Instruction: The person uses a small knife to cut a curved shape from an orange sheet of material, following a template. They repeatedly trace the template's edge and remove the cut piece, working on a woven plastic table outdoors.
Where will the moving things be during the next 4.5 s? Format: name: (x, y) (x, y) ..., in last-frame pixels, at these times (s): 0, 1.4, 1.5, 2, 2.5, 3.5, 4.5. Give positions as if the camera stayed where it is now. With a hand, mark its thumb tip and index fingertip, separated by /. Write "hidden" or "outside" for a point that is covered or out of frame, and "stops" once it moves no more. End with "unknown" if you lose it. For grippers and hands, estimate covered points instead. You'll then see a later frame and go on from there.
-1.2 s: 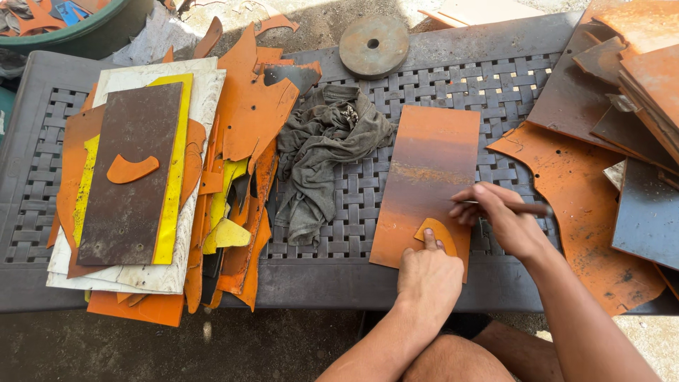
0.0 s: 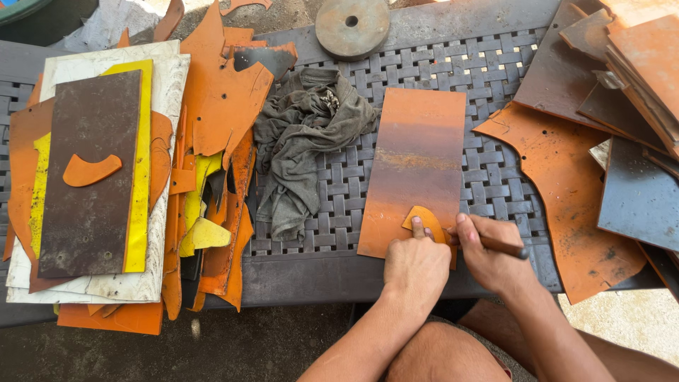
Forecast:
small knife with dark handle: (490, 243) (505, 323) (554, 304) (426, 216) (405, 219) (397, 250) (410, 243)
small curved orange template: (429, 224) (423, 225) (423, 224) (436, 257) (427, 257) hidden (432, 265)
left hand: (430, 260)/(423, 264) (454, 257)/(455, 250) (449, 262)/(452, 251) (481, 266)/(472, 256) (482, 271)/(472, 261) (479, 273)/(466, 264) (473, 271)/(457, 262)
right hand: (461, 217)/(455, 231) (474, 284)/(469, 286) (520, 270)/(507, 259) (398, 238)/(420, 242) (393, 245)/(415, 249) (376, 259)/(390, 249) (375, 251)/(392, 239)

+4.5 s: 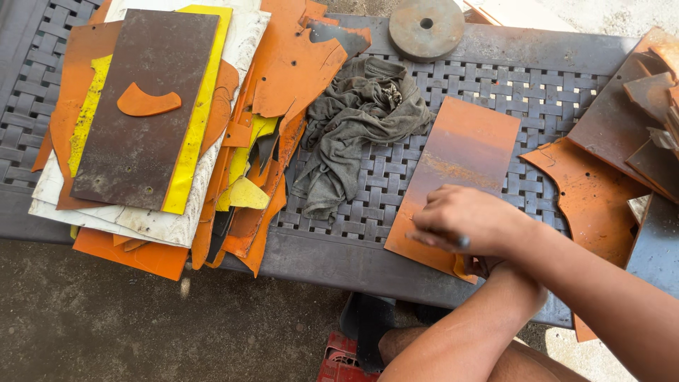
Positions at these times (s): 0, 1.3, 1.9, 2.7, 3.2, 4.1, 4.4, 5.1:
small knife with dark handle: (456, 240) (442, 180) (555, 276) (545, 278) (542, 272) (546, 269) (642, 294) outside
small curved orange template: (462, 266) (453, 241) (388, 225) (350, 214) stops
rectangular orange sheet with dark band: (455, 186) (455, 186) (455, 186) (463, 195) (147, 124) (143, 107) (144, 116) (144, 116)
left hand: (496, 281)/(481, 269) (483, 271)/(473, 264) (412, 272)/(383, 232) (401, 212)/(398, 213) (14, 187)/(48, 176) (193, 137)/(134, 98) (372, 262)/(361, 228) (371, 248)/(343, 216)
right hand: (418, 240)/(437, 232) (454, 190)/(470, 194) (525, 254)/(535, 249) (516, 259)/(525, 256) (518, 258)/(526, 259) (536, 242)/(538, 234) (610, 264)/(627, 250) outside

